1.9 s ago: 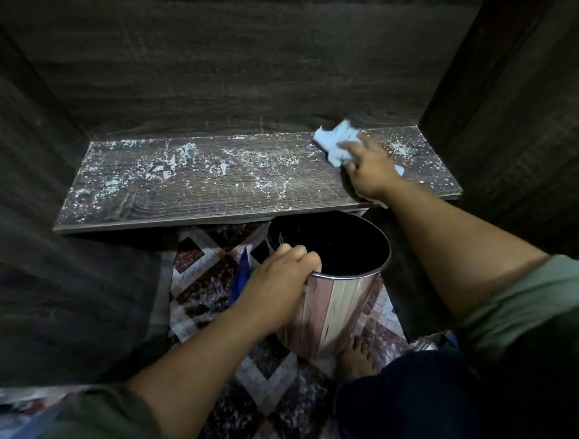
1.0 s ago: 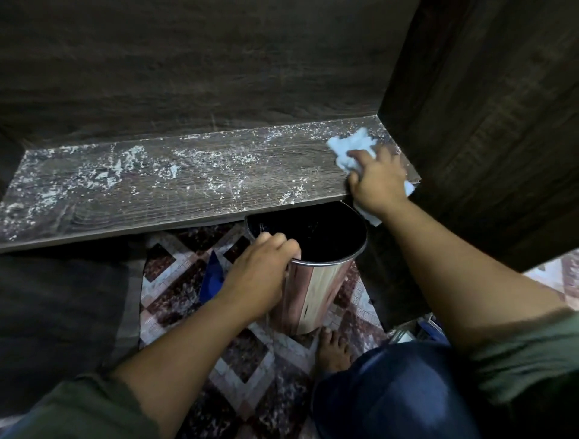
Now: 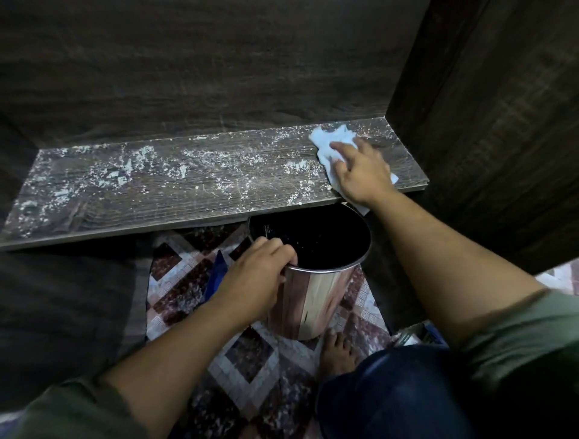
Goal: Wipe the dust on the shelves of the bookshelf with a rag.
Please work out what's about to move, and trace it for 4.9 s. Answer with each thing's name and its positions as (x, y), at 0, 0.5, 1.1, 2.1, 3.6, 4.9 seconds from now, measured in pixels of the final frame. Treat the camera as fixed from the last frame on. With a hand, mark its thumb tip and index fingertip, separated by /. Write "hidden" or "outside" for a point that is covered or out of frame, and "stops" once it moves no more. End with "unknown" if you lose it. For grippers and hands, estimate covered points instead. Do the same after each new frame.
light blue rag: (338, 156) (313, 171) (303, 159) (297, 190) (288, 174) (262, 192)
wood-patterned waste bin: (308, 271) (304, 278) (298, 285) (298, 288) (284, 293) (270, 305)
left hand: (281, 276)/(293, 264) (273, 291)/(287, 271) (275, 280)/(290, 267) (267, 297)/(286, 280) (245, 301)/(263, 287) (247, 307)/(256, 308)
right hand: (337, 158)/(334, 140) (330, 181)/(316, 179) (320, 169)/(297, 153) (319, 192)/(292, 189) (304, 185)/(280, 171) (279, 203)/(258, 197)

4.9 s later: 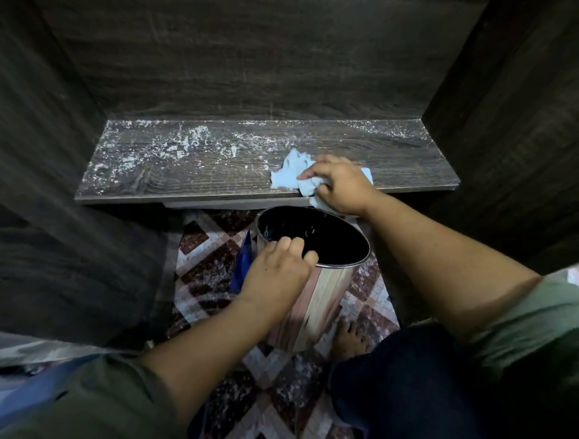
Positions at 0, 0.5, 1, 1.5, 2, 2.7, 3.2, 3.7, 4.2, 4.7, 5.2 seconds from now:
light blue rag: (305, 177) (314, 162) (377, 134) (376, 149) (376, 141) (359, 152) (354, 134) (333, 157) (333, 199) (339, 174) (361, 126)
wood-patterned waste bin: (309, 274) (311, 270) (332, 256) (339, 254) (338, 250) (337, 252) (332, 256) (329, 264) (325, 270) (325, 270) (330, 259)
left hand: (291, 273)/(296, 277) (293, 263)/(298, 262) (311, 253)/(323, 244) (321, 253)/(330, 245) (311, 256)/(325, 239) (311, 256)/(322, 239) (305, 259)/(316, 245) (306, 257)/(311, 256) (287, 268)/(303, 262) (291, 267)/(308, 262) (311, 242)/(327, 237)
right hand: (320, 188)/(300, 181) (327, 177)/(308, 164) (371, 140)/(378, 123) (386, 153)/(373, 141) (378, 155)/(376, 137) (373, 167)/(359, 149) (354, 140)/(353, 127) (343, 165)/(332, 151) (340, 198)/(323, 192) (351, 178)/(338, 168) (369, 130)/(362, 119)

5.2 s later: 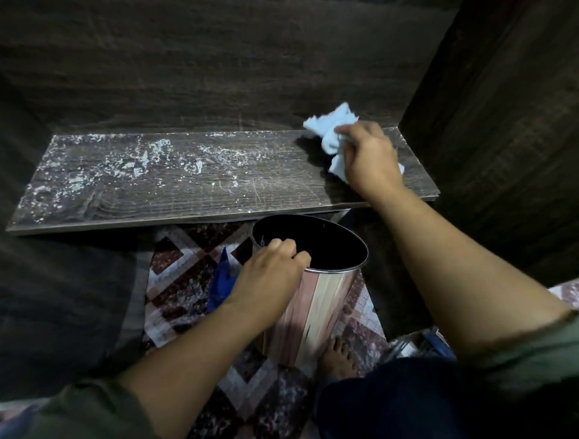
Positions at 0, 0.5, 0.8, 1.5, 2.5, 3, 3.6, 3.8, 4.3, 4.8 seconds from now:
light blue rag: (337, 137) (330, 133) (330, 139) (326, 124) (381, 139) (386, 137) (395, 127) (377, 139) (383, 133) (378, 118)
wood-patterned waste bin: (308, 284) (304, 278) (305, 282) (304, 279) (308, 271) stops
left hand: (286, 267)/(303, 260) (271, 283)/(291, 269) (275, 291)/(289, 273) (272, 286)/(289, 268) (284, 278)/(296, 261) stops
right hand: (345, 141)/(337, 129) (327, 144)/(330, 132) (324, 148)/(323, 133) (323, 145)/(322, 114) (372, 140)/(383, 130) (379, 142)/(395, 126) (377, 142)/(392, 121) (368, 144)/(378, 131) (371, 143)/(389, 126) (374, 125)/(377, 104)

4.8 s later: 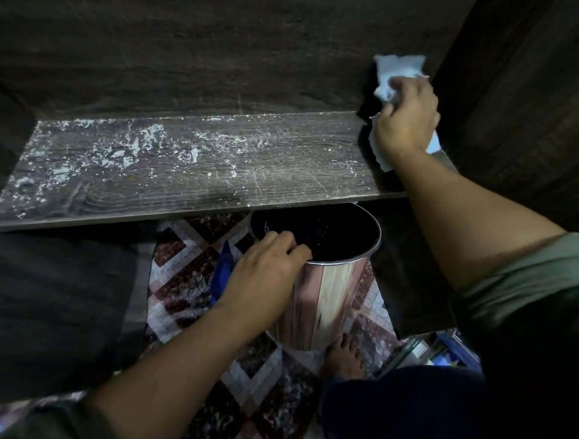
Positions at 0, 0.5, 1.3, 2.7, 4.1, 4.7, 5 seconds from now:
light blue rag: (395, 98) (357, 116) (360, 111) (360, 168) (423, 146) (410, 110) (385, 132)
wood-patterned waste bin: (315, 272) (316, 274) (315, 277) (310, 293) (316, 282) (318, 268) (315, 265)
left hand: (283, 276)/(301, 260) (285, 278)/(300, 262) (285, 280)/(302, 264) (277, 285)/(294, 282) (291, 271)/(311, 263) (286, 271)/(308, 253) (283, 268)/(305, 250)
right hand: (391, 106)/(395, 82) (378, 119)/(356, 108) (375, 122)/(374, 97) (358, 159)/(360, 140) (412, 147)/(429, 118) (385, 113)/(419, 85) (373, 123)/(387, 105)

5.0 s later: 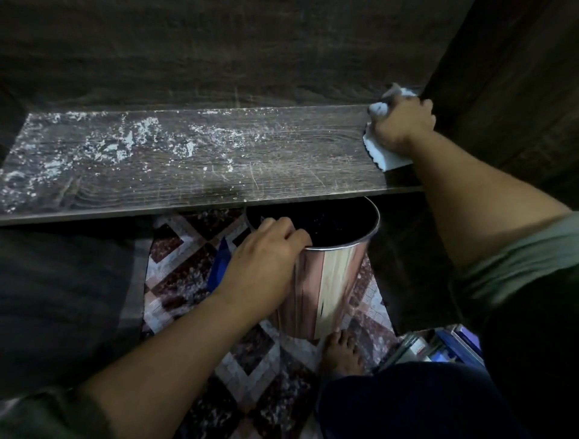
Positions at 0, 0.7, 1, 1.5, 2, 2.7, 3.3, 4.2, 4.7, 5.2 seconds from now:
light blue rag: (385, 127) (358, 119) (388, 98) (302, 141) (294, 111) (380, 111) (311, 165) (314, 181) (279, 82) (274, 121)
wood-patterned waste bin: (312, 261) (311, 262) (310, 264) (303, 269) (297, 277) (286, 293) (288, 300) (268, 305) (261, 293) (252, 294)
left hand: (279, 264)/(302, 246) (276, 264)/(299, 246) (279, 261)/(300, 245) (272, 269)/(291, 251) (265, 268)/(284, 253) (254, 277)/(279, 271) (243, 290)/(273, 281) (235, 291)/(260, 280) (232, 275)/(259, 269) (222, 283)/(242, 271)
right hand: (372, 117)/(386, 99) (354, 130)/(350, 109) (388, 110)/(390, 84) (319, 149)/(297, 132) (303, 127)/(289, 102) (385, 127)/(384, 105) (328, 188)/(308, 162) (329, 197)/(313, 171) (294, 120)/(281, 80) (280, 126)/(269, 110)

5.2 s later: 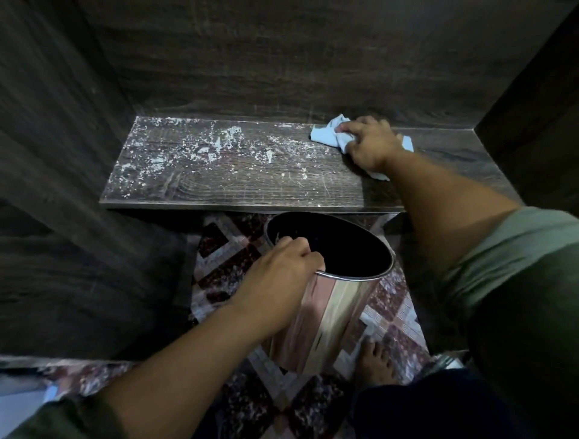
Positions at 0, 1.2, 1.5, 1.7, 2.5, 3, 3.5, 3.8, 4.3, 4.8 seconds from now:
light blue rag: (342, 138) (363, 160) (356, 201) (382, 199) (386, 222) (403, 199) (464, 162) (463, 136) (479, 118) (381, 133)
wood-patterned waste bin: (326, 290) (335, 298) (340, 302) (341, 300) (348, 298) (365, 292) (371, 285) (374, 284) (372, 278) (370, 277)
left hand: (299, 276)/(317, 267) (315, 283)/(337, 278) (312, 286)/(338, 284) (309, 284)/(335, 284) (317, 283)/(344, 279) (341, 276)/(364, 270) (354, 267)/(370, 265) (353, 270)/(371, 267) (350, 266)/(368, 259) (348, 266)/(365, 261)
right hand: (347, 142)/(337, 127) (368, 171)/(356, 153) (373, 210)/(348, 198) (397, 194)/(372, 190) (400, 214)/(373, 213) (415, 209)/(395, 188) (448, 168)/(465, 148) (453, 154)/(466, 125) (455, 140)/(475, 112) (391, 141)/(379, 121)

